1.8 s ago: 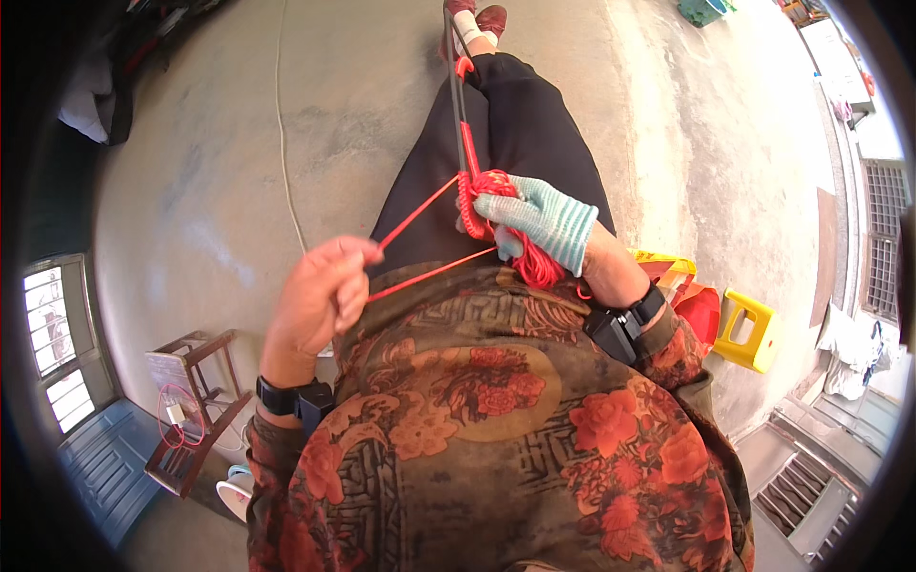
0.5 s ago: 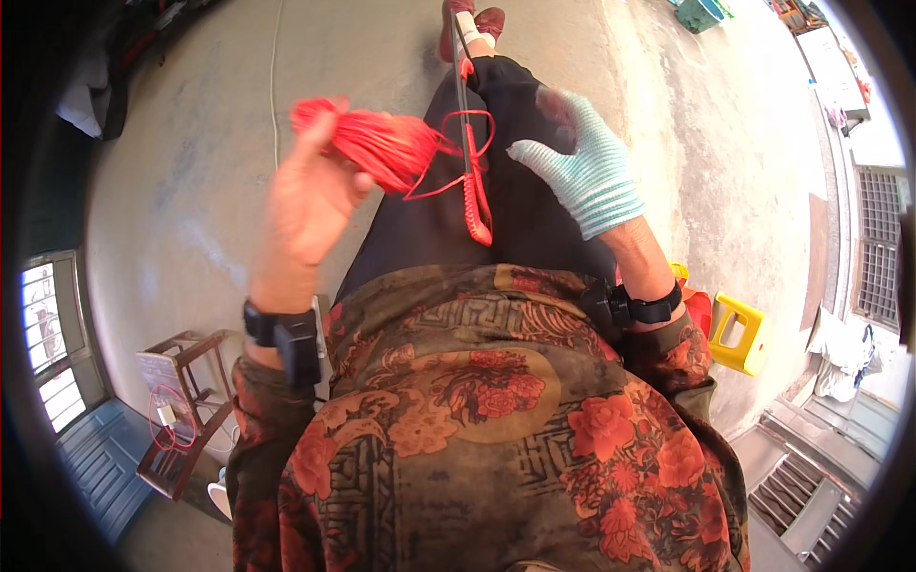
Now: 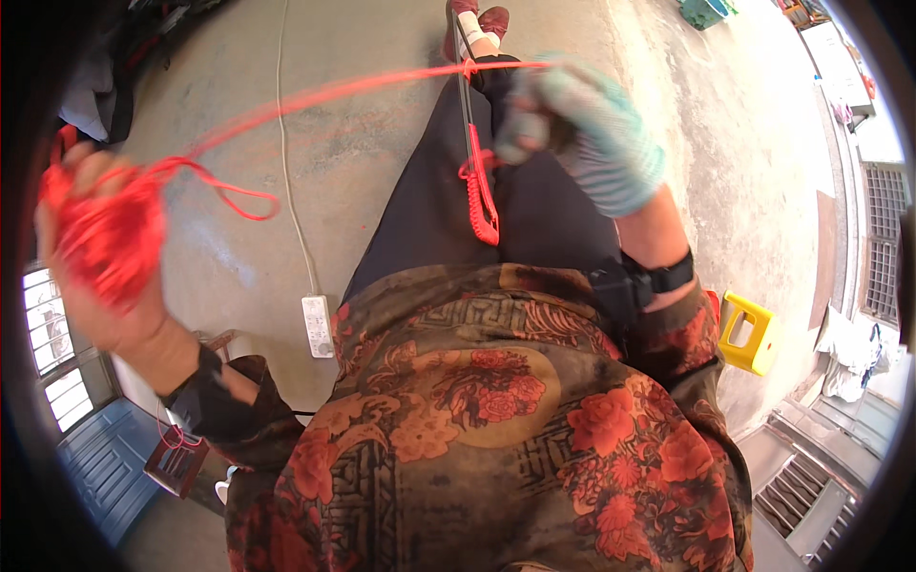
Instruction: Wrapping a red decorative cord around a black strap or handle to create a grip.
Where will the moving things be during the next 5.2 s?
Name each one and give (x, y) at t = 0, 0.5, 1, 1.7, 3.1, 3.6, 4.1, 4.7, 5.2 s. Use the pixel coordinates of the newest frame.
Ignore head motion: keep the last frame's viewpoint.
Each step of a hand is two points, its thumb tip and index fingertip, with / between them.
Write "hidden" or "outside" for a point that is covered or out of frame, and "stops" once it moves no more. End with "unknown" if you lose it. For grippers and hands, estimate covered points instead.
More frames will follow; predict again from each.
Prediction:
red cord bundle: (103, 222) (448, 208) (448, 204) (424, 183) (540, 212) (504, 196) (370, 148) (92, 209) (461, 171)
left hand: (68, 185)/(84, 146) (482, 181)/(478, 182) (473, 192)/(472, 170) (420, 188)/(429, 174) (283, 290)/(310, 306) (465, 199)/(476, 185) (326, 135)/(357, 111) (52, 218)/(71, 153) (493, 208)/(464, 159)
right hand: (541, 94)/(507, 108) (633, 237)/(596, 233) (686, 271)/(635, 276) (487, 191)/(482, 156) (499, 207)/(508, 185) (503, 213)/(509, 178) (521, 155)/(537, 108) (439, 146)/(434, 140) (604, 188)/(565, 207)

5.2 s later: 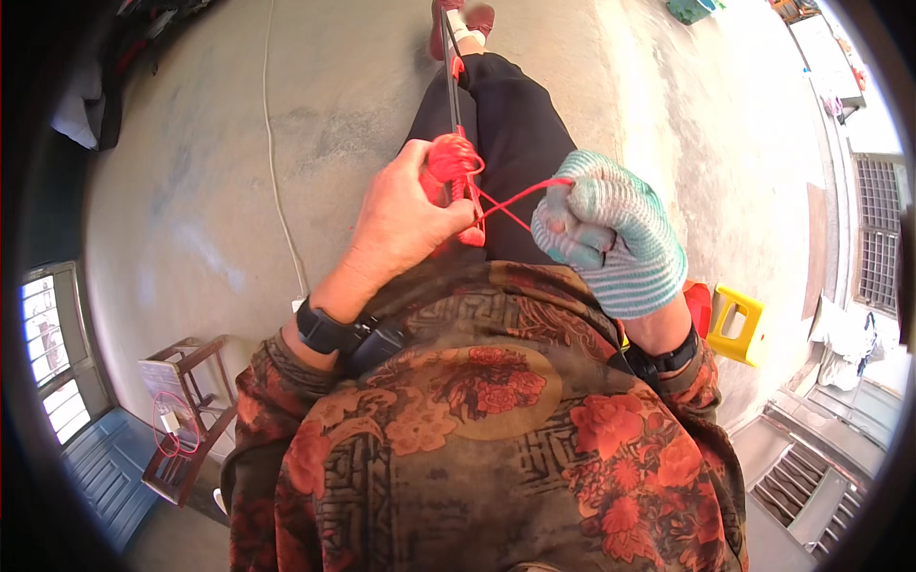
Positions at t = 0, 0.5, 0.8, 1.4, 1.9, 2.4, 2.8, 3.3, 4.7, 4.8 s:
red cord bundle: (447, 169) (383, 154) (456, 173) (687, 207) (507, 231) (499, 223) (459, 190) (273, 133) (455, 180) (465, 176)
left hand: (478, 204)/(449, 156) (358, 170)/(367, 147) (447, 179)/(447, 159) (306, 105)/(387, 89) (338, 296)/(348, 316) (434, 173)/(454, 164) (448, 191)/(451, 173) (186, 131)/(229, 78) (444, 185)/(445, 165) (446, 171)/(444, 152)
right hand: (587, 180)/(549, 200) (486, 164)/(478, 159) (479, 184)/(491, 169) (721, 163)/(678, 139) (467, 196)/(462, 202) (489, 221)/(491, 194) (458, 192)/(454, 149) (426, 161)/(429, 90) (484, 196)/(489, 171) (491, 189)/(499, 166)

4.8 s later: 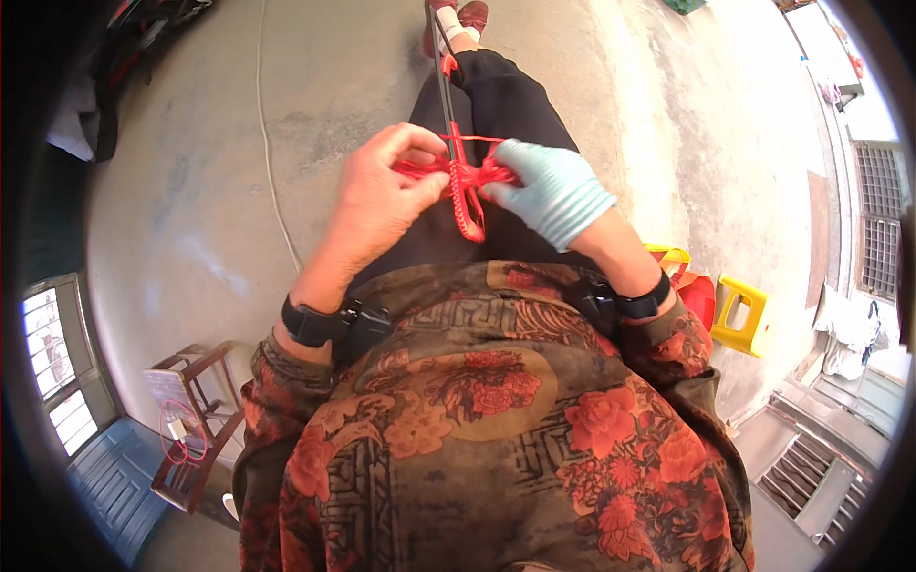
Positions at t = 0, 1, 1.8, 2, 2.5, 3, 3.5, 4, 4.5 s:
red cord bundle: (461, 176) (467, 223) (471, 237) (486, 275) (481, 257) (701, 176) (529, 219) (437, 205) (79, 314)
black hanger frame with red wrapping: (452, 132) (433, 137) (443, 139) (445, 156) stops
left hand: (442, 172)/(439, 152) (364, 227)/(373, 234) (436, 173)/(456, 189) (449, 214)/(465, 228) (437, 211)/(448, 228) (404, 274)/(411, 304) (431, 198)/(451, 180) (442, 215)/(443, 200) unknown
right hand: (489, 187)/(496, 164) (438, 256)/(455, 220) (443, 256)/(468, 232) (458, 294)/(476, 264) (472, 289)/(467, 228) (736, 141)/(702, 116) (527, 227)/(535, 188) (464, 220)/(458, 181) (401, 207)/(399, 162)

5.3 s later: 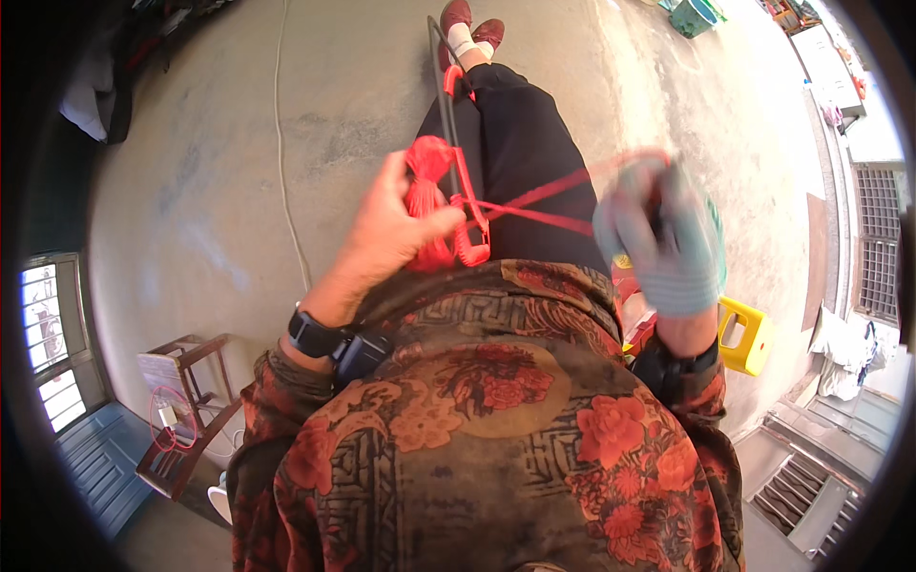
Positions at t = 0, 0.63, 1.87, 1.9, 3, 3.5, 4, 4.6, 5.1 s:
red cord bundle: (429, 200) (457, 198) (517, 225) (528, 218) (205, 229) (415, 192) (371, 152) (509, 168) (617, 203)
left hand: (451, 202)/(430, 158) (450, 202)/(450, 179) (295, 314)/(325, 318) (280, 306)/(315, 309) (107, 222)/(151, 131) (443, 200)/(425, 164) (377, 178)/(374, 144) (426, 174)/(427, 139) (302, 149)/(371, 134)
right hand: (673, 173)/(611, 206) (489, 213)/(487, 182) (484, 206)/(483, 209) (494, 196)/(495, 194) (426, 202)/(414, 143) (584, 221)/(571, 209) (558, 148)/(553, 137) (532, 183)/(529, 151) (667, 159)/(597, 156)

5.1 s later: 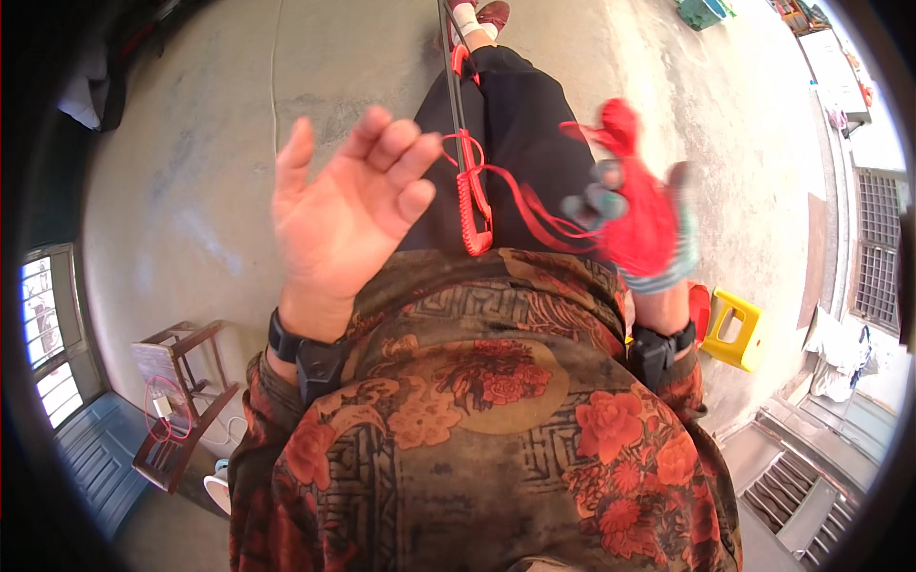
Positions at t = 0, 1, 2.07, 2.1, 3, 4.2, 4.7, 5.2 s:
red cord bundle: (630, 197) (501, 210) (534, 183) (539, 184) (418, 210) (444, 241) (446, 235) (461, 268)
left hand: (295, 131)/(371, 115) (409, 126)/(431, 133) (416, 145)/(415, 143) (438, 131)/(434, 124) (502, 193)/(529, 189) (551, 253)/(550, 258) (505, 264)/(511, 247) (522, 228)/(539, 219)
right hand: (683, 154)/(611, 147) (474, 210)/(460, 217) (510, 189)/(524, 172) (519, 187)/(535, 167) (428, 255)/(431, 238) (416, 293)/(429, 282) (394, 282)/(415, 285) (443, 299)/(443, 265)

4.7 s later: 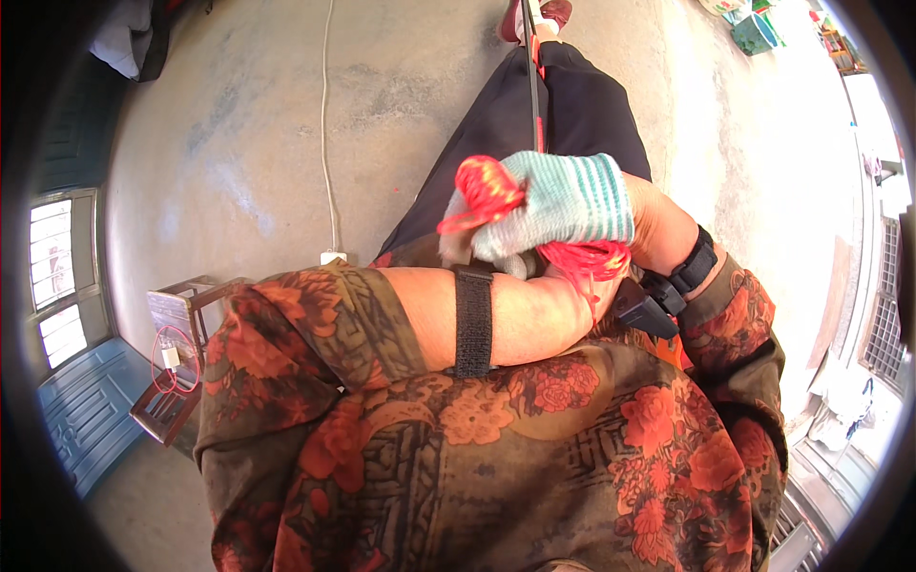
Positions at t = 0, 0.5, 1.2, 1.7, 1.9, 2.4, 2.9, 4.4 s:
red cord bundle: (522, 217) (524, 252) (643, 120) (675, 174) (569, 227) (456, 210) (439, 214) (460, 214)
left hand: (552, 257)/(562, 241) (580, 224)/(599, 217) (586, 266)/(591, 252) outside outside unknown
right hand: (468, 256)/(480, 263) (503, 281)/(506, 247) (611, 68)/(583, 79) (655, 121)/(636, 129) (518, 244)/(508, 223) (383, 225)/(378, 206) (373, 254)/(377, 219) (398, 264)/(404, 204)

